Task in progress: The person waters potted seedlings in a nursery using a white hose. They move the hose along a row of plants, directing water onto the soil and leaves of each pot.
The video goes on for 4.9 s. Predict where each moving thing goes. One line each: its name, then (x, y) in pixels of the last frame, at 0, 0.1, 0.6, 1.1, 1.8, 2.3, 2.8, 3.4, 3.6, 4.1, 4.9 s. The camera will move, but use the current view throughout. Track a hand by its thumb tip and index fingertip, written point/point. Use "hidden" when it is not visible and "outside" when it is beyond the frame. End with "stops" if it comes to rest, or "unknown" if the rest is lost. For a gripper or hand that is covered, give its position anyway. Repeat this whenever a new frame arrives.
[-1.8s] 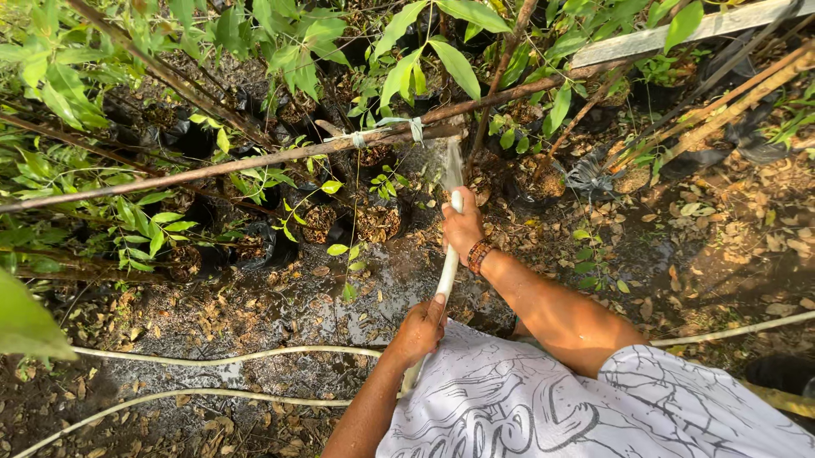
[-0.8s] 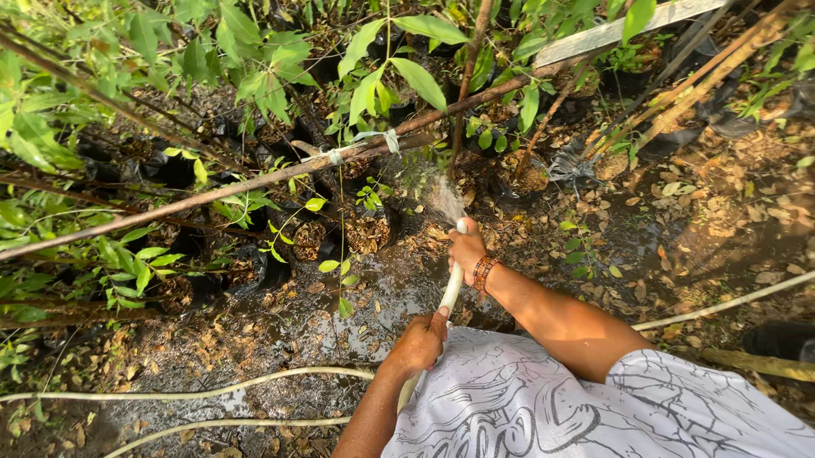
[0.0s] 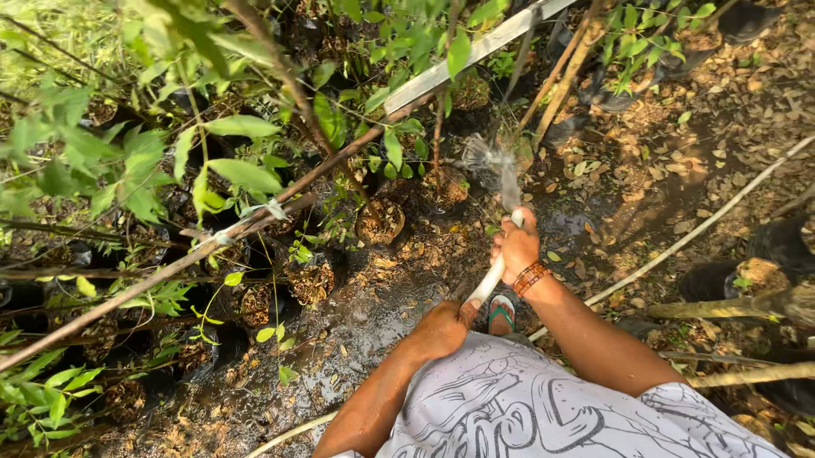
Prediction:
white garden hose: (489, 281) (503, 274) (572, 246) (573, 240) (563, 244) (563, 243) (552, 241) (530, 246) (532, 246) (560, 229) (607, 193)
left hand: (478, 300)/(462, 306) (494, 291)/(479, 306) (579, 261)/(553, 277) (584, 251)/(557, 265) (568, 255)/(541, 274) (568, 256)/(542, 270) (555, 254)/(533, 271) (531, 260)/(514, 277) (530, 261)/(511, 278) (564, 239)/(539, 257) (613, 206)/(592, 229)
right hand: (504, 220)/(509, 214) (519, 217)/(526, 208) (579, 190)/(578, 185) (574, 186)/(574, 180) (567, 194)/(570, 191) (572, 188)/(574, 182) (563, 186)/(565, 180) (548, 188)/(546, 180) (548, 190)/(546, 181) (574, 175)/(573, 170) (619, 136)/(618, 129)

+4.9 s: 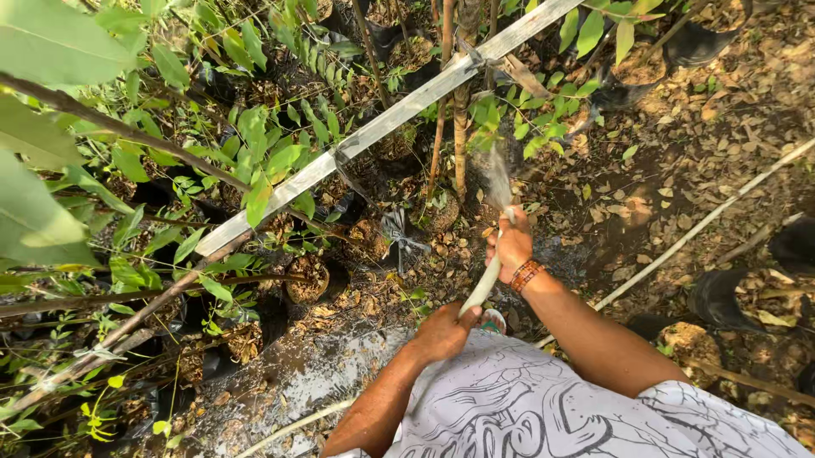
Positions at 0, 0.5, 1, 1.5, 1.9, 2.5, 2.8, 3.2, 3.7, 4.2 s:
white garden hose: (485, 284) (430, 300) (410, 307) (408, 307) (411, 307) (425, 310) (446, 325) (453, 325) (456, 319) (448, 313)
left hand: (478, 308)/(468, 323) (421, 327)/(416, 344) (399, 330)/(395, 350) (395, 332)/(392, 352) (399, 332)/(394, 353) (413, 337)/(409, 351) (400, 342)/(399, 325) unknown
right hand: (502, 218)/(504, 208) (451, 231)/(459, 218) (435, 240)/(443, 228) (431, 240)/(438, 228) (432, 241)/(437, 228) (450, 244)/(459, 232) (476, 250)/(487, 237) (481, 250)/(492, 236) (481, 249)/(490, 235) (481, 241)/(492, 226)

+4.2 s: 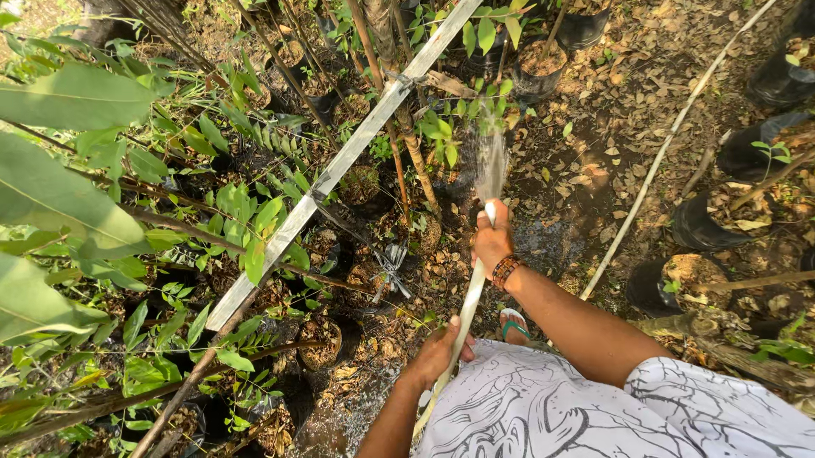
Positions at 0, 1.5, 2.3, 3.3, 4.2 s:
right hand: (481, 215)/(486, 200) (482, 209)/(484, 199) (467, 204)/(466, 189) stops

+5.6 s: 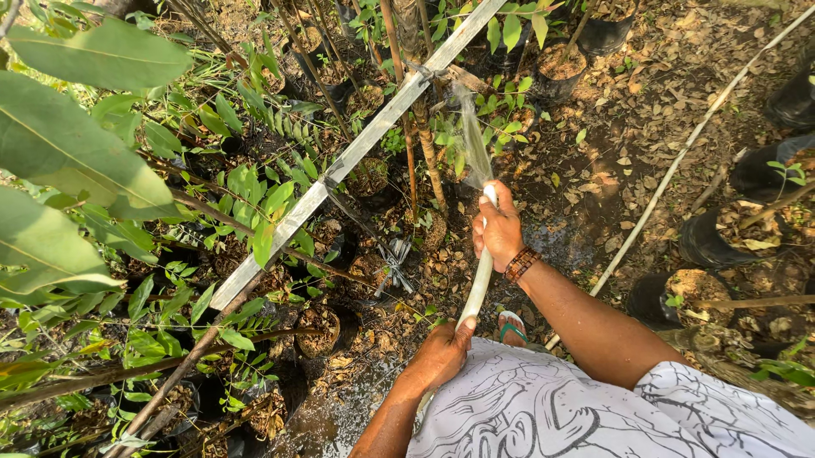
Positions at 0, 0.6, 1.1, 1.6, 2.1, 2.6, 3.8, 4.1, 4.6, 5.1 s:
white garden hose: (480, 285) (482, 286) (481, 285) (442, 292) (431, 294) (428, 297) (420, 301) stops
left hand: (472, 318)/(463, 348) (477, 319)/(469, 350) (479, 320)/(468, 347) (447, 326)/(444, 356) (437, 330)/(435, 361) (437, 332)/(436, 363) (428, 332)/(430, 362) stops
right hand: (482, 199)/(482, 184) (479, 197)/(475, 180) (475, 196)/(470, 181) (420, 209)/(417, 196) (407, 214)/(405, 201) (400, 218)/(397, 204) stops

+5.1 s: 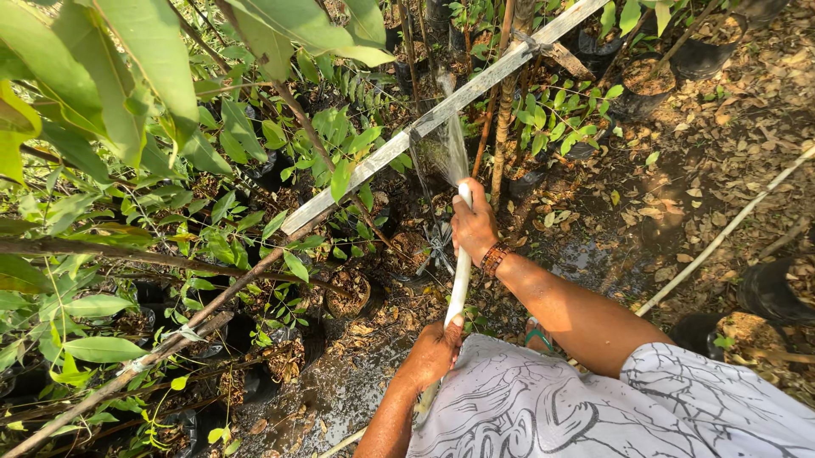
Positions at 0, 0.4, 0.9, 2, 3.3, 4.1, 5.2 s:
white garden hose: (460, 284) (459, 283) (457, 285) (450, 287) (463, 296) (454, 316) (450, 322)
left hand: (460, 317)/(456, 348) (460, 316)/(456, 348) (458, 318)/(456, 350) (447, 319)/(446, 349) (456, 328)/(459, 354) (449, 349)/(445, 382) (446, 355)/(444, 386)
right hand: (455, 198)/(455, 184) (453, 200)/(454, 185) (448, 201)/(448, 187) (454, 209)/(460, 195) (467, 220)/(470, 208) (463, 233)/(463, 228) (456, 244)/(460, 229)

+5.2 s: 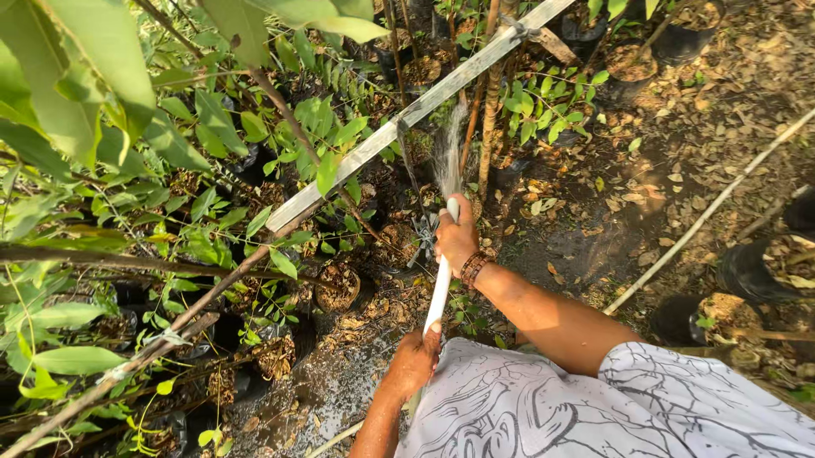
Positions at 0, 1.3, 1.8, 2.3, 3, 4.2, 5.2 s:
white garden hose: (439, 291) (478, 270) (475, 268) (474, 266) (477, 268) (475, 256) (490, 277)
left hand: (437, 324)/(435, 355) (486, 304)/(474, 321) (485, 302)/(473, 320) (484, 299)/(474, 317) (489, 301)/(477, 320) (495, 288)/(477, 304) (494, 260)/(488, 263)
right hand: (442, 214)/(446, 199) (468, 196)/(464, 187) (454, 189)/(448, 181) (451, 189)/(444, 180) (456, 191)/(449, 179) (448, 186)/(442, 174) (456, 206)/(449, 194)

